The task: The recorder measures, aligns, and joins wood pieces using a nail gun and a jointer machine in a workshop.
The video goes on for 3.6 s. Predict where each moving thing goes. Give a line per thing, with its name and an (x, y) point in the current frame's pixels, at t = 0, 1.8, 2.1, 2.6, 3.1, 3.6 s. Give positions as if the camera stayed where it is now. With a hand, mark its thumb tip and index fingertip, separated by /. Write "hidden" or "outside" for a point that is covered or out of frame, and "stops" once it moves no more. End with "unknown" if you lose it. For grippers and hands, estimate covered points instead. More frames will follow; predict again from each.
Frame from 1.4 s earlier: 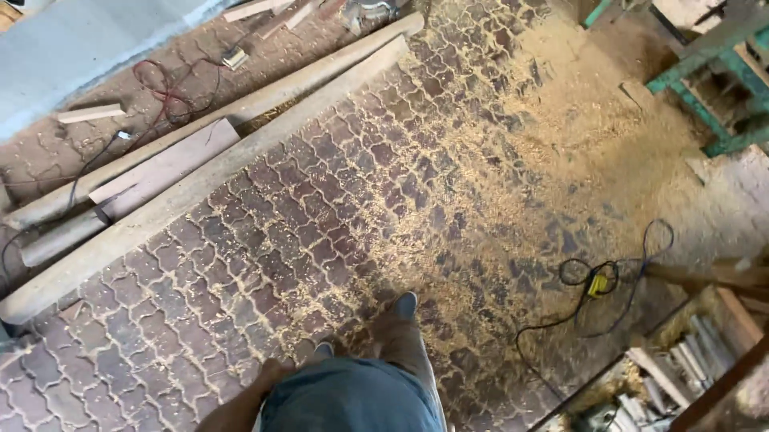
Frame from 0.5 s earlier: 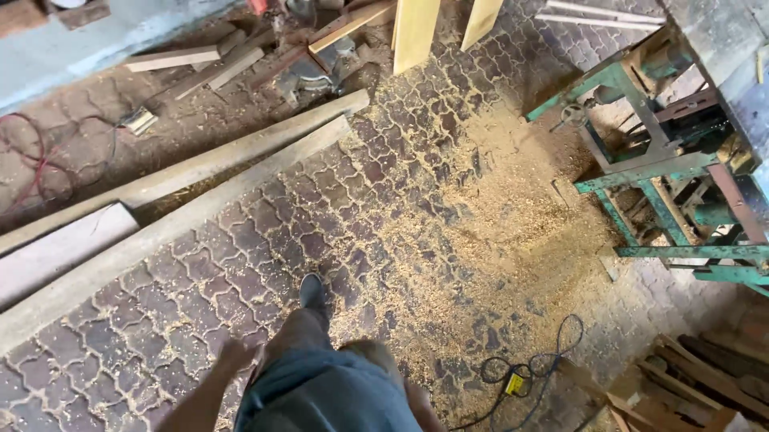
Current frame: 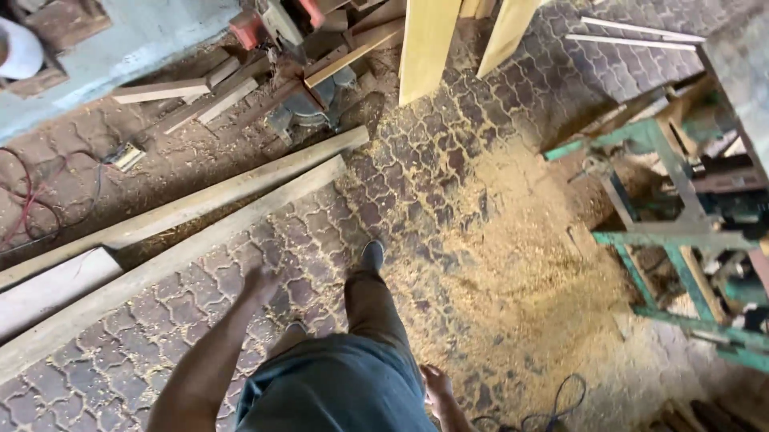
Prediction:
left hand: (282, 271)/(270, 269) (331, 94)/(319, 93) (336, 97)/(326, 105) (367, 122)/(348, 126) unknown
right hand: (424, 365)/(423, 364) (474, 129)/(479, 134) (464, 191)/(470, 201) (489, 163)/(491, 171) (597, 36)/(594, 38) outside

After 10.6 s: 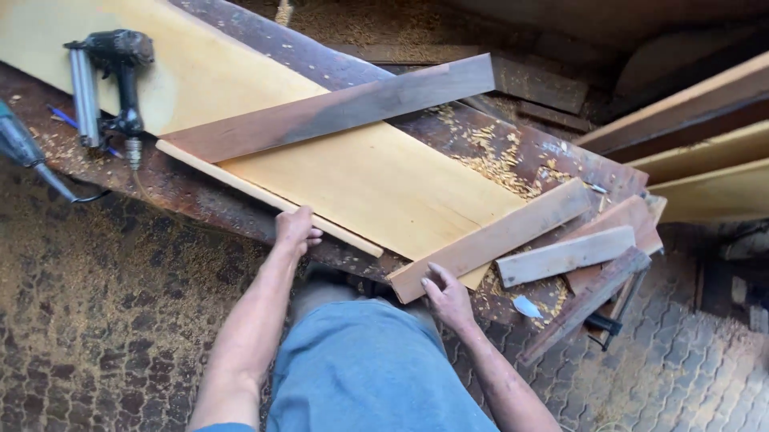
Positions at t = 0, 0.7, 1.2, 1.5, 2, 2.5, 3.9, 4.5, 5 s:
angled wooden jig (dark slat joined to a thin pale strip): (315, 116) (333, 131) (331, 133) stops
left hand: (309, 209)/(314, 217) (279, 189)/(289, 205) (278, 186)/(288, 200) (278, 185)/(287, 200) (278, 183)/(291, 203) (278, 184)/(292, 203) (276, 184)/(289, 202) (287, 188)/(297, 203) (287, 188)/(299, 203)
right hand: (425, 282)/(430, 265) (417, 262)/(424, 245) (379, 225)/(384, 204) (358, 148)/(346, 99) (352, 139)/(334, 95) (340, 147)/(322, 102) (380, 135)/(370, 85) (369, 134)/(348, 85) (367, 132)/(346, 87)

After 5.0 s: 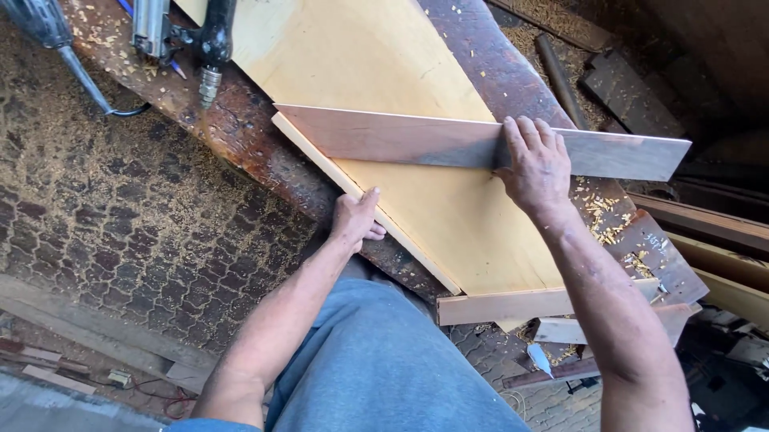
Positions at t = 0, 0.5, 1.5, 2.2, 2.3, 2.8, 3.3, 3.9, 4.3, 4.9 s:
angled wooden jig (dark slat joined to a thin pale strip): (442, 142) (445, 141) (439, 134) (440, 127) (442, 127) (435, 134) (430, 141) (437, 136) (431, 132) (431, 127)
left hand: (377, 189)/(379, 203) (377, 189)/(377, 201) (376, 188)/(376, 203) (376, 187)/(375, 197) (376, 187)/(375, 196) (373, 193)/(375, 203) (372, 182)/(370, 195) (359, 165)/(354, 186) (351, 145)/(341, 168) (347, 155)/(340, 176)
right hand: (500, 174)/(510, 118) (502, 175)/(508, 117) (523, 178)/(536, 121) (505, 178)/(539, 119) (502, 177)/(537, 119) (449, 170)/(445, 123) (450, 171)/(447, 124) (448, 169)/(446, 122) (447, 168)/(443, 123) (449, 180)/(459, 138)

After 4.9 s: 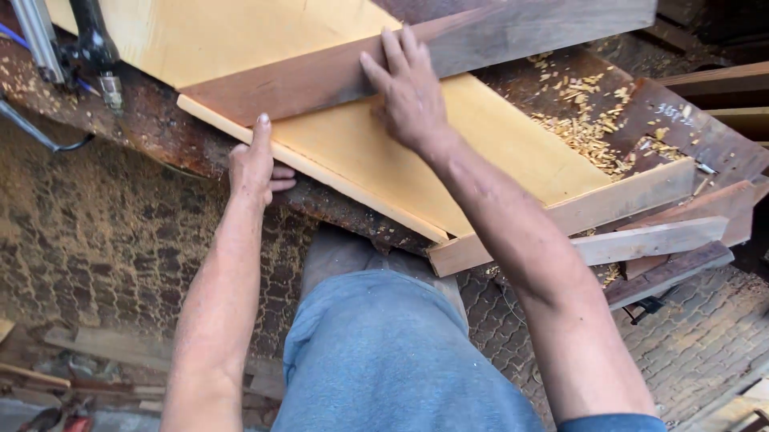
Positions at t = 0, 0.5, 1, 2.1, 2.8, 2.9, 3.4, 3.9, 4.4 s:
left hand: (264, 118)/(276, 145) (310, 266)/(297, 273) (326, 268)/(323, 280) (253, 286)/(245, 289) (256, 260)/(252, 267) (258, 265)/(251, 271) (280, 267)/(265, 263) (300, 285)/(284, 281) (300, 269)/(288, 272)
right hand: (379, 111)/(365, 57) (453, 257)/(467, 227) (457, 254)/(468, 225) (383, 318)/(395, 302) (379, 315)/(394, 293) (385, 316)/(400, 294) (439, 277)/(451, 254) (461, 271)/(468, 248) (462, 260)/(471, 237)

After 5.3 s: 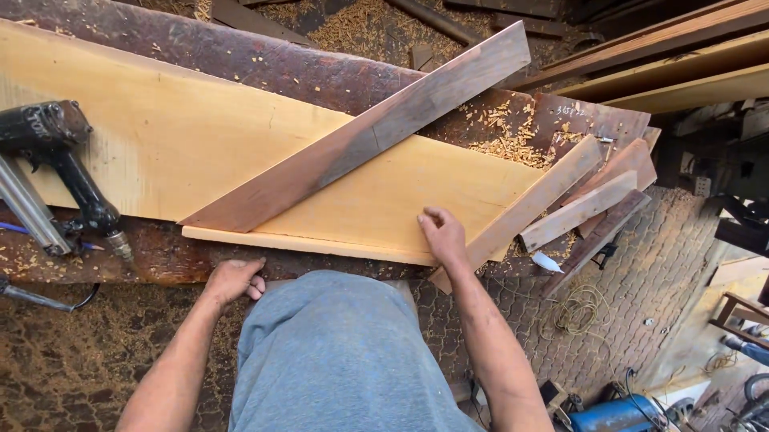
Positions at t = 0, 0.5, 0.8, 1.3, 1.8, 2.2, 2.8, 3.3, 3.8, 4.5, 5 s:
light brown flat wooden plank: (524, 211) (524, 211) (524, 211) (524, 211) (519, 212) (518, 228) (535, 203) (465, 137) (447, 141) (472, 116) (491, 171)
left hand: (263, 261)/(260, 283) (263, 263)/(258, 286) (260, 266)/(256, 287) (266, 278)/(257, 295) (239, 290)/(215, 297) (261, 281)/(243, 288) (256, 290)/(241, 297) (261, 300)/(244, 305) (266, 291)/(259, 306) (272, 295)/(262, 305) (303, 313)/(293, 321)
right hand: (422, 217)/(425, 214) (430, 193)/(430, 211) (429, 192)/(430, 211) (438, 205)/(436, 212) (472, 249)/(518, 243) (495, 276)/(515, 255) (496, 266)/(488, 251) (450, 210)/(443, 198) (443, 195)/(433, 184) (456, 195)/(452, 183) (498, 241)/(490, 231)

